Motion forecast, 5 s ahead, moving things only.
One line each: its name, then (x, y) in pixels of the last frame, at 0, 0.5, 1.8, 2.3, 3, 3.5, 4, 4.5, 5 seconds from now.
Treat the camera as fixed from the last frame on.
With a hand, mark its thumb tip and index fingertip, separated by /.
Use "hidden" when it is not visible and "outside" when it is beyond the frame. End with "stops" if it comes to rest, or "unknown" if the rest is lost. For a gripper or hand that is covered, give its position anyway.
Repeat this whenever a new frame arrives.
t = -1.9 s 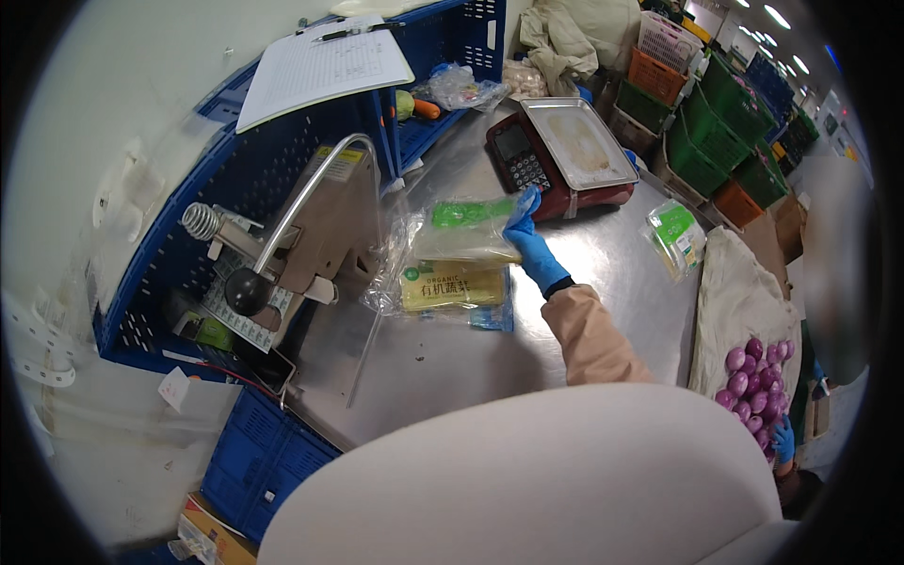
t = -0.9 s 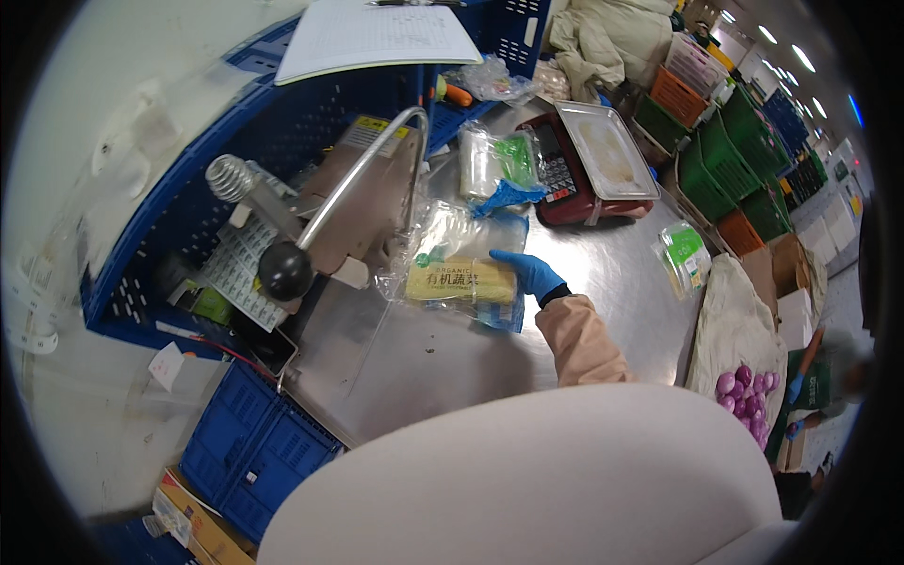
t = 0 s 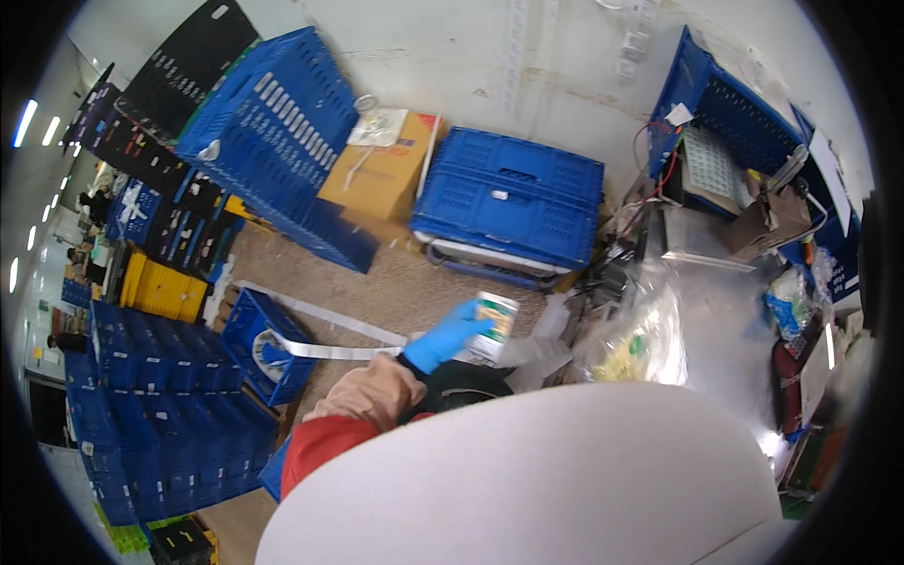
stack of yellow and green printed bags: (636, 346) (441, 287) (356, 188) (346, 207) (350, 158) (356, 158) (351, 150) (345, 167) (333, 140)
clear outer wrapper with blue edge: (633, 339) (416, 276) (332, 165) (320, 180) (336, 136) (361, 137) (491, 241) hidden hidden
strip of product labels: (490, 328) (290, 320) (305, 200) (313, 228) (310, 208) (313, 196) (308, 167) (304, 175) (263, 174)
left hand: (490, 323)/(497, 314) (301, 291)/(315, 278) (321, 189)/(334, 196) (336, 217)/(351, 212) (336, 188)/(347, 184) (336, 178)/(347, 181) (331, 155)/(334, 159) (327, 166)/(342, 176) (281, 148)/(295, 168)
right hand: (621, 381)/(605, 371) (490, 315)/(487, 300) (387, 218)/(404, 211) (382, 233)/(397, 226) (379, 159)/(385, 156) (415, 166)/(420, 171) (506, 349)/(512, 354) (395, 206)/(438, 183) (354, 145)/(363, 141)

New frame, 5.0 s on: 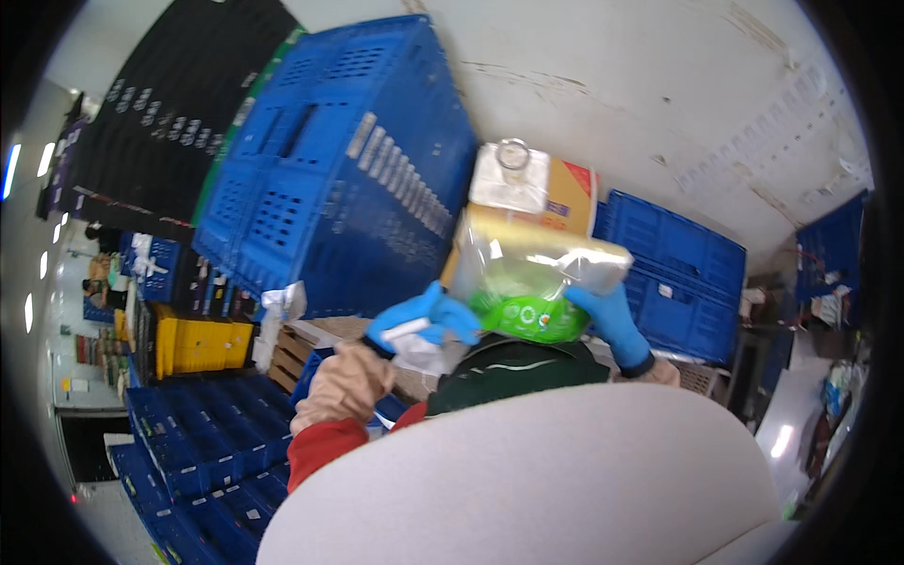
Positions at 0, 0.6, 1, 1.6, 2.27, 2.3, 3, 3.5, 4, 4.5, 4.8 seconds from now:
stack of yellow and green printed bags: (537, 280) (514, 285) (527, 312) (534, 275) (529, 256) stops
strip of product labels: (414, 339) (467, 313) (473, 351) (465, 308) (506, 319) (510, 316) (518, 304) (523, 287) (507, 299) (529, 293) (521, 303)
clear bag with green band: hidden hidden hidden hidden hidden hidden hidden hidden (530, 255) (540, 191) (537, 188)
green and white label sticker: hidden hidden hidden hidden hidden hidden (517, 312) (535, 265) (533, 256) (537, 234) (539, 221)
green and white label sticker: hidden hidden hidden hidden hidden hidden hidden hidden (507, 297) (529, 293) (521, 302)
left hand: (438, 289)/(471, 324) (491, 288)/(494, 281) (491, 326)/(501, 320) (484, 275)/(492, 281) (482, 288)/(493, 291) (484, 283)/(496, 287) (517, 299)/(520, 291) (535, 246)/(535, 253) (505, 297)/(510, 291) (528, 285)/(532, 278) (519, 296)/(522, 289)
right hand: (572, 292)/(573, 273) (557, 283)/(545, 267) (565, 313)/(556, 304) (559, 294)/(563, 282) (529, 307)/(536, 292) (519, 316)/(524, 297) (534, 297)/(535, 289) (547, 241)/(544, 232) (547, 265)/(550, 265) (519, 185)/(540, 150) (500, 179)/(514, 153)

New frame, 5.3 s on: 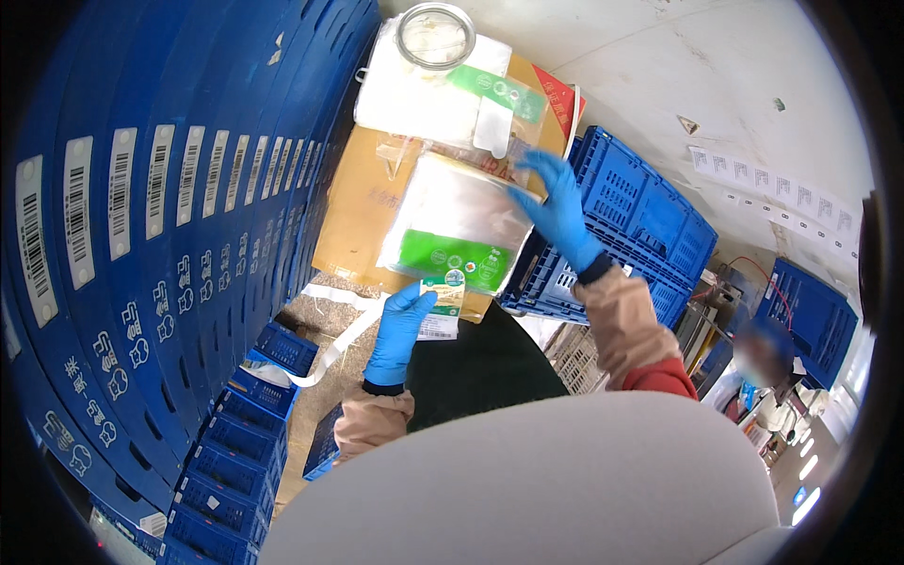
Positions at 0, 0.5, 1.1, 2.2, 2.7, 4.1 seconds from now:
strip of product labels: (441, 304) (410, 283) (447, 278) (431, 323) (444, 257) (425, 324)
green and white label sticker: (441, 304) (410, 283) (461, 218) (504, 130) hidden hidden
green and white label sticker: hidden hidden (447, 278) (462, 212) (507, 142) hidden
left hand: (430, 294)/(435, 281) (404, 274)/(406, 259) (464, 263)/(459, 257) (438, 323)/(444, 309) (440, 248)/(443, 236) (423, 319)/(430, 298)
right hand: (514, 193)/(523, 160) (516, 253)/(545, 217) (474, 231)/(474, 205) (469, 251)/(467, 222) (589, 171)/(589, 163) (472, 261)/(472, 228)

